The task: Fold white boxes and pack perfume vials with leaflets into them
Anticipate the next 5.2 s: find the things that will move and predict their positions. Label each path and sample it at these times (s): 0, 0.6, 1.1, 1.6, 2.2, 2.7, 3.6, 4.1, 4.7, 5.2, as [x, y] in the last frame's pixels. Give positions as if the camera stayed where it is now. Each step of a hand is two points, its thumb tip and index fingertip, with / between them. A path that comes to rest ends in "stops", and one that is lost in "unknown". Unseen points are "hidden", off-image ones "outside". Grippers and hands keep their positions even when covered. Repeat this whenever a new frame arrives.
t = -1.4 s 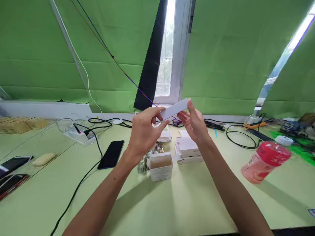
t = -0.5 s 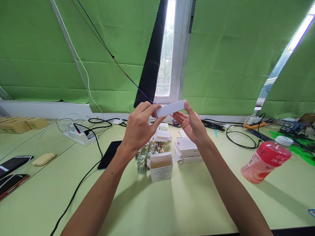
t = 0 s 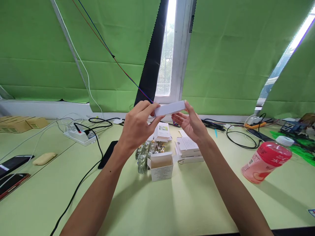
plain white inner box: [170, 109] [169, 109] [167, 110] [167, 115] [167, 121] [166, 122] [166, 122] [166, 122] [164, 122] [163, 127]
left hand: [162, 115]/[161, 109] [161, 115]/[161, 109] [156, 113]/[156, 106] [157, 115]/[157, 109] [159, 118]/[159, 114] [158, 119]/[159, 115] [159, 118]/[160, 113] [159, 118]/[160, 112] [159, 115]/[159, 112] [163, 120]/[163, 118]
right hand: [184, 101]/[179, 104] [188, 100]/[177, 104] [192, 101]/[177, 102] [185, 108]/[172, 107] [182, 114]/[172, 121] [180, 114]/[176, 126] [180, 116]/[180, 127] [180, 115]/[172, 123] [180, 116]/[171, 122] [179, 115]/[169, 116]

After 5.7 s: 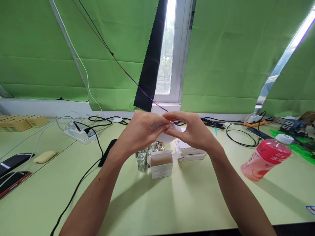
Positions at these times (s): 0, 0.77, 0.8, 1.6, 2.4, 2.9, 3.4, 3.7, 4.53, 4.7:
plain white inner box: [165, 131] [166, 134] [167, 134] [175, 121] [175, 119] [168, 127] [168, 127] [168, 126] [167, 128] [165, 130]
white printed outer box: [161, 165] [161, 165] [161, 165] [161, 165] [164, 163] [167, 164] [169, 164] [170, 162] stops
left hand: [171, 126]/[171, 129] [171, 128]/[174, 130] [171, 128]/[175, 129] [165, 134]/[160, 140] [167, 161]/[168, 153] [172, 172]/[172, 149] [170, 181]/[174, 153] [172, 177]/[175, 154] [173, 165]/[171, 149] [171, 159]/[168, 147]
right hand: [164, 130]/[159, 123] [164, 131]/[160, 126] [164, 131]/[160, 127] [177, 120]/[176, 109] [179, 117]/[180, 107] [173, 123]/[170, 113] [173, 122]/[170, 113] [173, 121]/[171, 113] [172, 122]/[169, 114] [170, 123]/[167, 116]

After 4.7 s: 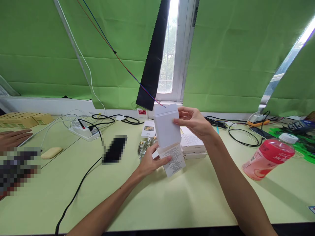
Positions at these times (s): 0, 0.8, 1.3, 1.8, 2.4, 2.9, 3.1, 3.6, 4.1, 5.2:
plain white inner box: [167, 127] [163, 129] [162, 131] [160, 134] [160, 137] [158, 139] [159, 141] [159, 146] [165, 143] [163, 142]
white printed outer box: [173, 159] [172, 159] [172, 159] [170, 156] [169, 154] [166, 149] [163, 147] [158, 144] [158, 141] [156, 141]
left hand: [173, 157]/[170, 145] [171, 153]/[168, 145] [169, 151]/[168, 145] [167, 149]/[165, 142] [167, 148]/[164, 141] [165, 147]/[159, 137] [165, 148]/[157, 138] [162, 148]/[155, 137] [156, 147]/[159, 137] [154, 144]/[156, 135]
right hand: [173, 121]/[170, 113] [169, 124]/[167, 116] [166, 129]/[165, 119] [165, 133]/[164, 125] [166, 139]/[163, 129] [165, 141]/[161, 130] [166, 143]/[160, 129] [169, 148]/[161, 135] [179, 150]/[165, 122] [168, 141]/[168, 127]

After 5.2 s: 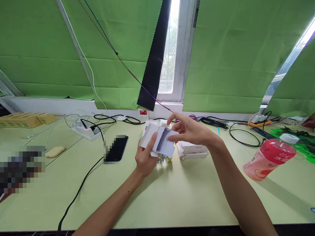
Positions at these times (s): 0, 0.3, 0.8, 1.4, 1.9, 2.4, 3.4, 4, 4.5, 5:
white printed outer box: [157, 140] [157, 140] [158, 141] [157, 142] [157, 142] [157, 142] [156, 141] [154, 134] [152, 131] [156, 130]
left hand: [155, 143]/[157, 135] [154, 144]/[156, 135] [158, 145]/[157, 135] [157, 145]/[157, 137] [159, 145]/[156, 138] [158, 146]/[161, 138] [157, 146]/[159, 139] [148, 136]/[142, 129] [152, 136]/[149, 129] [157, 136]/[156, 134]
right hand: [168, 140]/[169, 127] [168, 139]/[169, 128] [166, 140]/[167, 130] [164, 141]/[169, 127] [164, 140]/[167, 122] [164, 142]/[164, 128] [162, 141]/[163, 129] [157, 152]/[153, 120] [153, 144]/[151, 119] [156, 141]/[155, 117]

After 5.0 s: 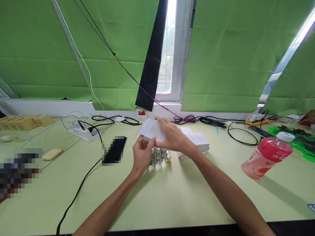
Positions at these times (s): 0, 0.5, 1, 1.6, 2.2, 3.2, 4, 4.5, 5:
white printed outer box: [154, 131] [165, 128] [188, 132] [191, 136] stops
left hand: [155, 136]/[154, 135] [161, 143]/[155, 129] [172, 159]/[174, 161] [178, 168]/[177, 173] [178, 171]/[175, 178] [176, 171]/[169, 178] [174, 172]/[170, 180] [175, 175]/[174, 181] [174, 176]/[174, 182]
right hand: [154, 142]/[153, 118] [168, 140]/[164, 116] [194, 142]/[182, 126] [198, 143]/[184, 128] [185, 140]/[180, 127] [160, 148]/[154, 142] [144, 156]/[144, 149] [138, 164]/[144, 152] [141, 165]/[143, 152]

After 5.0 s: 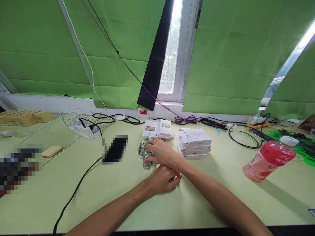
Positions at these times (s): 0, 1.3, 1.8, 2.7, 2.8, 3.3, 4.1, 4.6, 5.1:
white box with green picture: [166, 127] [166, 127] [167, 125] [164, 118] [163, 116] [163, 120] [160, 138] [154, 136] [155, 137]
left hand: [176, 177]/[176, 183] [179, 177]/[171, 184] [180, 177]/[172, 185] [180, 176]/[172, 185] [181, 175]/[173, 184] [153, 151]/[158, 151] [152, 138]/[155, 132] [147, 133]/[157, 132] [145, 132]/[163, 132]
right hand: [143, 164]/[145, 152] [160, 140]/[161, 135] [160, 141]/[162, 135] [164, 123]/[163, 124] [163, 124]/[162, 125] [161, 140]/[163, 146] [164, 158]/[163, 163] [163, 158]/[161, 159] [169, 150]/[167, 155]

